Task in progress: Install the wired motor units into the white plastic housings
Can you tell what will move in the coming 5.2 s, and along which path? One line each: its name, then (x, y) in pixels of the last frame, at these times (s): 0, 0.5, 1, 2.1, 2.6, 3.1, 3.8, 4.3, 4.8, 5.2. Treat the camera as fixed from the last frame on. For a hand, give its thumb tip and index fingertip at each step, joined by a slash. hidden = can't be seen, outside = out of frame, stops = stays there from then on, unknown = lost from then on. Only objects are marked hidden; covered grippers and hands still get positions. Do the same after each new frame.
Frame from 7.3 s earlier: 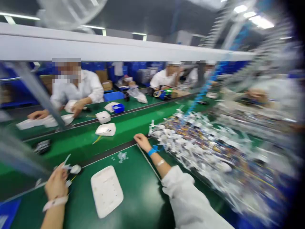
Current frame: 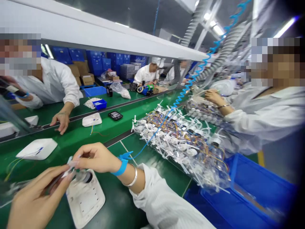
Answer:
wired motor unit with white tubing: (81, 174) (67, 179) (47, 174) (67, 184) (76, 188) (77, 186) (77, 187) (79, 186) (81, 185) (82, 183)
right hand: (74, 164)/(76, 162) (73, 159)/(74, 159) (97, 155)/(96, 158) (74, 194)/(68, 169) (91, 177)/(90, 178) (90, 177)/(87, 179) (76, 194)/(74, 199) (80, 194)/(76, 199) (81, 195)/(77, 200) (80, 195)/(77, 198)

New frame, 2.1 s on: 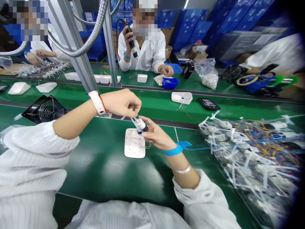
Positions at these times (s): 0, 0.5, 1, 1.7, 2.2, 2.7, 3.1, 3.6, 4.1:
wired motor unit with white tubing: (140, 125) (135, 133) stops
left hand: (137, 117)/(134, 117) (129, 135)/(129, 132) (125, 133)/(127, 132) (129, 142)/(129, 127) (129, 147)/(131, 126) stops
right hand: (141, 134)/(139, 118) (146, 134)/(144, 134) (142, 133)/(140, 133) (131, 136)/(129, 138) (133, 138)/(129, 139) stops

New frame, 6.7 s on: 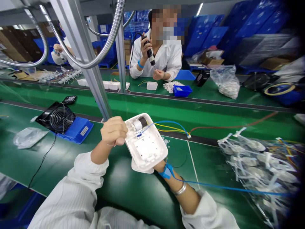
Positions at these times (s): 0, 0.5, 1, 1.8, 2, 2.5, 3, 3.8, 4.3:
wired motor unit with white tubing: hidden hidden hidden (143, 144) (143, 144) (140, 146) (143, 148) (152, 144) (166, 137)
white housing with motor and wires: (145, 141) (142, 167) (128, 160) (108, 143) stops
left hand: (124, 142)/(125, 139) (99, 181)/(116, 157) (96, 159)/(109, 150) (100, 133)/(101, 137) (113, 145)/(113, 146) (134, 154)/(137, 147) (138, 154)/(139, 152) (154, 147)/(154, 144) (173, 134)/(171, 133)

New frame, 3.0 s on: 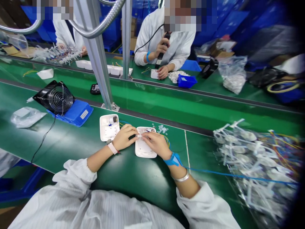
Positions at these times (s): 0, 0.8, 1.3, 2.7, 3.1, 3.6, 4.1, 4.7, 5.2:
wired motor unit with white tubing: (143, 134) (152, 129) (167, 124) (165, 60) (165, 60) (165, 60) (165, 60) (165, 60) hidden
left hand: (139, 137)/(140, 136) (156, 130)/(156, 128) (178, 117)/(175, 116) (151, 92)/(150, 81) (177, 128)/(182, 125) (162, 129)/(165, 124) (161, 128)/(164, 124) stops
right hand: (145, 136)/(142, 136) (155, 131)/(153, 128) (174, 126)/(173, 120) (173, 102)/(174, 97) (180, 111)/(179, 111) (177, 116)/(175, 115) (176, 116)/(174, 115) stops

